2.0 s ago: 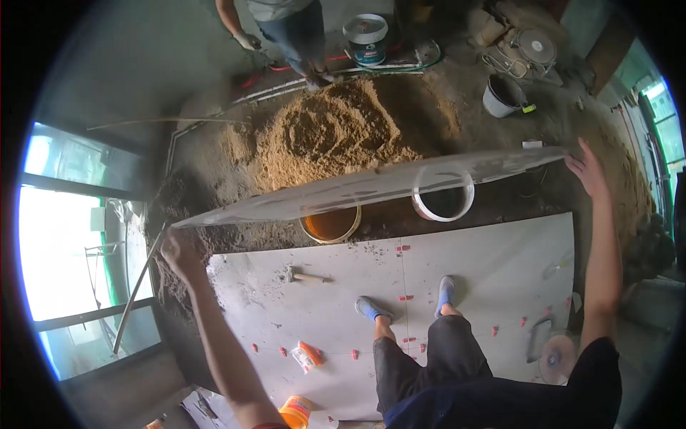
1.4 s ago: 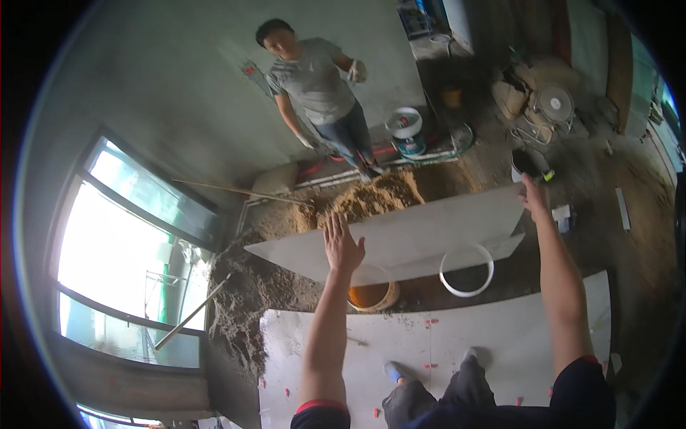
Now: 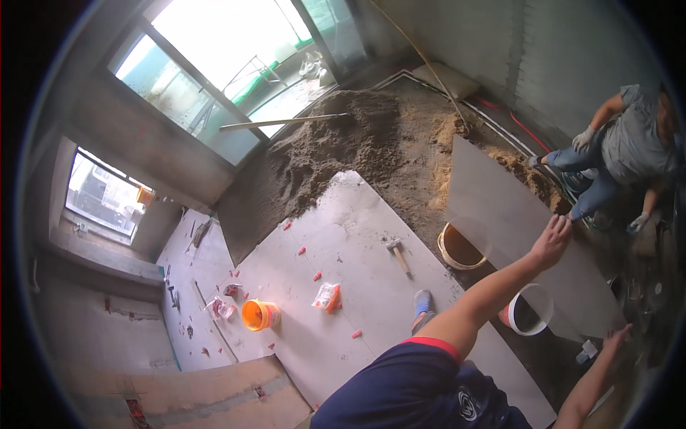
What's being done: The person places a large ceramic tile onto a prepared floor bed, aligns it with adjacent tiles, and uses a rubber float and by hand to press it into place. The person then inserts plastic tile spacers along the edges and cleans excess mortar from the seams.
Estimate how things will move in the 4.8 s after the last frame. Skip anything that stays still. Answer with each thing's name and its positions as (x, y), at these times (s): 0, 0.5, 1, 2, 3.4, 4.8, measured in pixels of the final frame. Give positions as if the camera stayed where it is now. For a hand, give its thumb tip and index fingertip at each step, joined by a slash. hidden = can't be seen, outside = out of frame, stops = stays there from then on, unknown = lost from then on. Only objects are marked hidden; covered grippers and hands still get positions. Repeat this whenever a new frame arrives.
large grey ceramic tile with notched corner: (520, 241) (535, 238) (548, 254) (551, 243) (561, 221) (511, 230)
left hand: (568, 240)/(574, 227) (568, 236)/(571, 231) (567, 240)/(569, 237) (570, 221)/(570, 219) (580, 170)/(582, 155) (474, 255)/(474, 262)
right hand: (634, 326)/(627, 326) (634, 329)/(620, 333) (634, 335)/(616, 346) (637, 316)/(621, 329) (527, 311)/(523, 313) (542, 319)/(529, 330)

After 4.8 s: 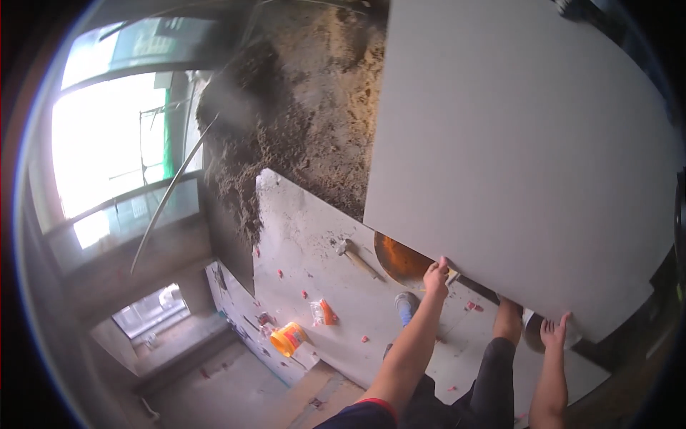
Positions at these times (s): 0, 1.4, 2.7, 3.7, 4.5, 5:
large grey ceramic tile with notched corner: (509, 166) (517, 170) (298, 226) (290, 314) (276, 321) (245, 336)
left hand: (444, 254)/(448, 262) (433, 328)/(442, 332) (356, 318)/(365, 324) (370, 383)/(378, 380) (356, 394)/(380, 388) (316, 380)/(333, 375)
right hand: (570, 313)/(556, 316) (608, 353)/(592, 355) (521, 223)/(515, 235) (379, 281)/(390, 288) (298, 296)/(314, 300) (247, 304)/(260, 304)

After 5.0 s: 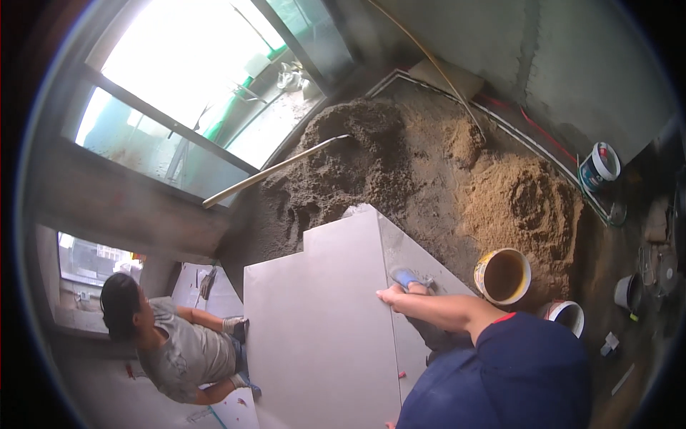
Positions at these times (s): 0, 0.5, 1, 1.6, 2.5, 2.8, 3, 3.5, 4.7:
large grey ceramic tile with notched corner: (319, 338) (301, 319) (290, 305) (254, 296) (225, 267) (231, 268) (238, 269) (252, 270) (264, 261)
left hand: (387, 398)/(405, 392) (382, 374)/(397, 366) (386, 341)/(393, 332) (323, 332)/(327, 323) (271, 299)/(270, 291) (268, 283)/(269, 273) (270, 280)/(270, 271) (284, 268)/(282, 259) (296, 251)/(296, 244)
right hand: (378, 291)/(387, 296) (342, 264)/(355, 267) (306, 234)/(318, 233) (269, 234)/(275, 235) (236, 212)/(242, 212) (243, 206)/(251, 208) (253, 209)/(262, 208) (260, 209)/(264, 207) (265, 201)/(270, 200)

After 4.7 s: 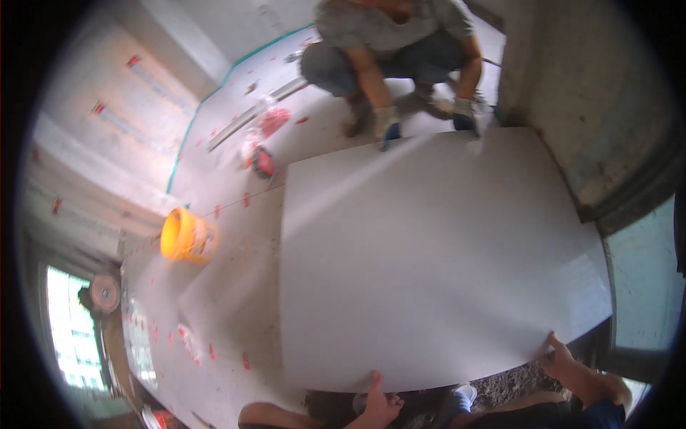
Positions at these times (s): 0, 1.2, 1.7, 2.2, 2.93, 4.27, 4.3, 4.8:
large grey ceramic tile with notched corner: (434, 257) (432, 256) (425, 253) stops
left hand: (378, 374)/(394, 380) (392, 364)/(403, 372) (401, 357)/(413, 368) (401, 356)/(417, 367) (412, 355)/(426, 365) (416, 352)/(425, 362) (416, 352)/(426, 361) (426, 348)/(435, 359)
right hand: (553, 336)/(546, 345) (550, 324)/(542, 334) (559, 317)/(551, 322) (559, 315)/(552, 324) (566, 309)/(559, 318) (566, 301)/(561, 310) stops

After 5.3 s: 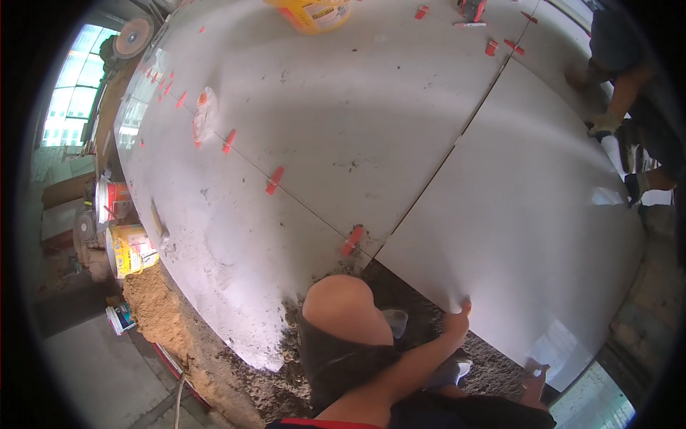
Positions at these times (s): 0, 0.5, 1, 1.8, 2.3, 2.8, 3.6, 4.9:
large grey ceramic tile with notched corner: (520, 220) (526, 221) (540, 225) (535, 225) (529, 221) (531, 219) (536, 231) (536, 240)
left hand: (470, 301)/(459, 303) (464, 302)/(452, 301) (459, 298)/(452, 313) (453, 303)/(441, 311) (464, 303)/(450, 303) (465, 302)/(451, 306) (453, 299)/(447, 315) (443, 296)/(439, 308)
right hand: (550, 362)/(537, 363) (546, 363)/(533, 364) (541, 364)/(528, 364) (542, 367)/(529, 368) (545, 372)/(532, 374) (546, 367)/(534, 369) (541, 365)/(530, 364) (535, 362)/(525, 362)

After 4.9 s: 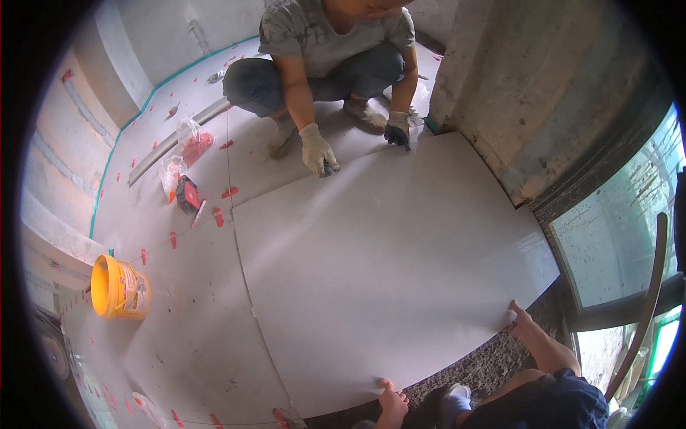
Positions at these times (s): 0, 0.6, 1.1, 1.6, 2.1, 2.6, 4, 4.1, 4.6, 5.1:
large grey ceramic tile with notched corner: (391, 268) (388, 271) (387, 269) (375, 270) (371, 269) (371, 275) (379, 259) (375, 264) (380, 271) (367, 271)
left hand: (383, 378)/(394, 384) (378, 380)/(390, 388) (383, 378)/(395, 385) (397, 371)/(403, 378) (403, 360)/(409, 369) (419, 361)/(427, 373) (272, 348)/(268, 352) (260, 318)/(258, 324) (260, 304)/(256, 308) (239, 251)/(238, 257)
right hand: (514, 300)/(510, 308) (509, 303)/(507, 312) (512, 299)/(505, 308) (519, 291)/(512, 303) (522, 279)/(520, 292) (499, 293)/(504, 303) (493, 289)/(508, 295) (489, 290)/(505, 295) (488, 292)/(501, 297) (373, 264)/(383, 232)

